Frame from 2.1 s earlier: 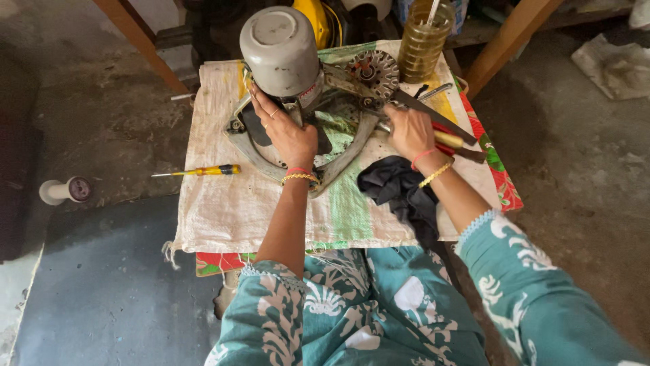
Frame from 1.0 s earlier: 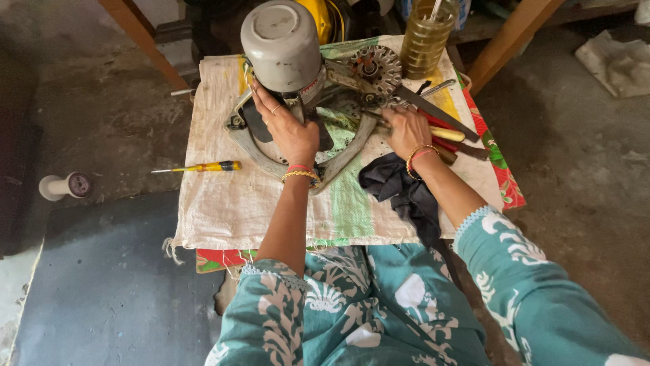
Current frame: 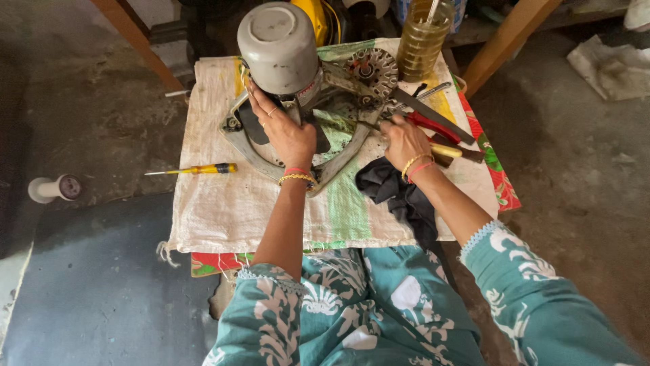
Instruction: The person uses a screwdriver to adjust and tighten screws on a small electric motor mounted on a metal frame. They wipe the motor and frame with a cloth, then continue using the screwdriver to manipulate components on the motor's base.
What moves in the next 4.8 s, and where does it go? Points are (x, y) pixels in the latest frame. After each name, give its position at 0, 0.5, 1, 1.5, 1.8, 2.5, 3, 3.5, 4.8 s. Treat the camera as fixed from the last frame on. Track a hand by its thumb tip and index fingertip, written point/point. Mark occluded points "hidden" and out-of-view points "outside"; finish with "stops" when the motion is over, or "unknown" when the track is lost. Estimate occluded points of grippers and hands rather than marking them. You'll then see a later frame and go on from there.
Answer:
knife with pale yellow handle: (411, 140) (414, 140) (413, 137) (406, 148) (401, 145) (399, 146) (388, 151) (402, 108) (373, 91)
right hand: (396, 145)/(383, 127) (394, 145)/(387, 132) (399, 145)/(385, 135) (384, 140)/(377, 140) (381, 142)/(374, 138) (382, 138)/(376, 125) (367, 140)/(360, 143) (386, 115)/(371, 102) (353, 115)/(357, 120)

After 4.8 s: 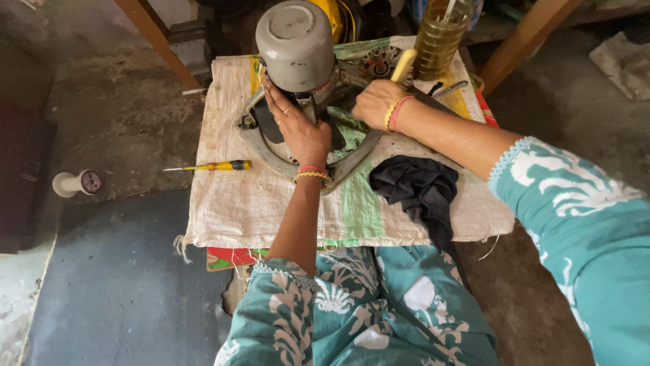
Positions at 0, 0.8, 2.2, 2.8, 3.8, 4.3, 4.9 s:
knife with pale yellow handle: (388, 89) (394, 111) (399, 183) (401, 174) (414, 149) (402, 160) (398, 162)
black cloth: (416, 189) (416, 189) (397, 198) (398, 192) (400, 179) (398, 186) (396, 183)
right hand: (367, 114)/(371, 118) (375, 125)/(380, 132) (380, 174)/(374, 171) (383, 162)/(376, 156) (395, 149)/(388, 140) (388, 156)/(377, 141) (389, 155)/(376, 142)

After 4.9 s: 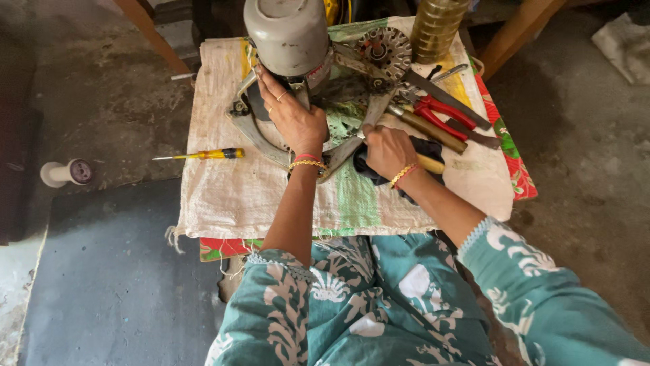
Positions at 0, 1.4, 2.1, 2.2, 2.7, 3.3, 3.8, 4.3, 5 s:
knife with pale yellow handle: (396, 148) (412, 135) (426, 152) (449, 139) (449, 114) stops
black cloth: (394, 171) (413, 176) stops
left hand: (307, 105)/(256, 65) (307, 108)/(256, 68) (308, 106)/(256, 67) (309, 105)/(257, 69) (313, 96)/(274, 93) (268, 56)/(256, 54) (233, 53)/(257, 68) (236, 42)/(252, 30) (252, 49)/(265, 60)
right hand: (386, 141)/(373, 129) (387, 134)/(382, 126) (391, 144)/(391, 138) (411, 141)/(412, 135) (341, 49)/(342, 45) (331, 23)/(347, 58) (327, 47)/(348, 90) (331, 55)/(341, 95) (409, 96)/(422, 88)

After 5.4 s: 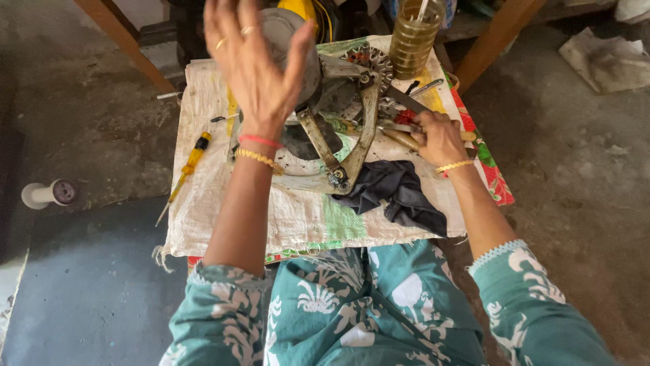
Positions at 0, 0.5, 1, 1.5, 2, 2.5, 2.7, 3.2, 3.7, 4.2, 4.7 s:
knife with pale yellow handle: (431, 132) (414, 138) (417, 119) (415, 123) (411, 134) (418, 133) (423, 116) (423, 106) (417, 118) (410, 118) (418, 125)
left hand: (307, 30)/outside (322, 57)/(284, 18) (328, 82)/(280, 50) (322, 85)/(281, 55) stops
right hand: (417, 137)/(417, 124) (401, 137)/(397, 128) (395, 115)/(391, 116) (391, 129)/(386, 124) (390, 138)/(382, 130) (397, 133)/(393, 127) (401, 118)/(399, 113) (403, 108)/(394, 102) (398, 117)/(383, 102) (391, 119)/(380, 102) (393, 120)/(382, 110)

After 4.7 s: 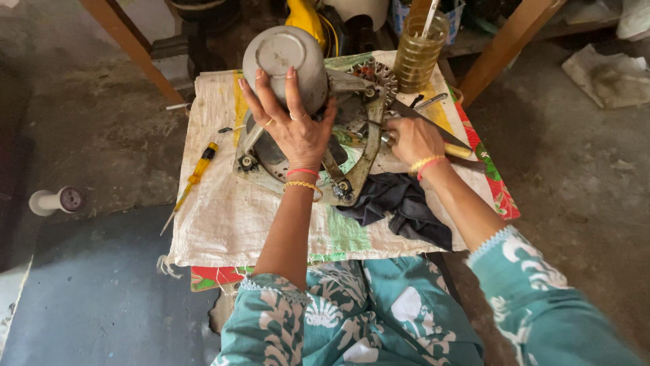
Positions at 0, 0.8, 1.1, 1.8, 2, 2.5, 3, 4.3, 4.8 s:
right hand: (398, 134)/(387, 123) (396, 138)/(390, 123) (398, 132)/(389, 116) (398, 137)/(394, 128) (396, 139)/(390, 124) (402, 138)/(394, 127) (400, 135)/(396, 123) (404, 125)/(399, 118) (398, 124)/(390, 114)

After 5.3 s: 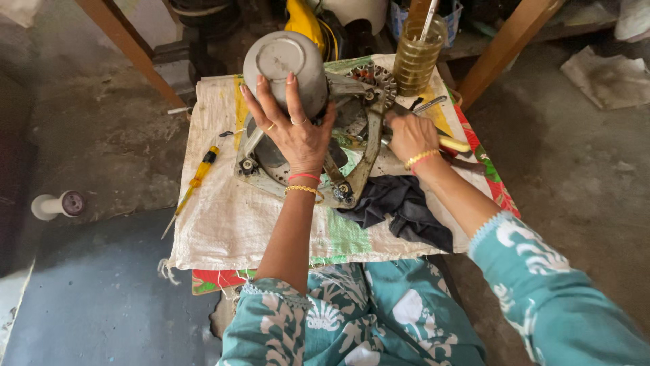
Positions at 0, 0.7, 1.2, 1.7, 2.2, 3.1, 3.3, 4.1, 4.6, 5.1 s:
knife with pale yellow handle: (421, 134) (426, 122) (424, 116) (426, 127) (418, 140) (423, 134) (424, 125) (416, 175) (412, 196) (410, 205)
right hand: (400, 131)/(392, 120) (402, 124)/(393, 118) (399, 121)/(394, 120) (404, 127)/(393, 112) (396, 129)/(388, 118) (401, 133)/(394, 122) (400, 124)/(394, 117) (399, 173)/(386, 164) (394, 193)/(383, 182) (392, 201)/(379, 187)

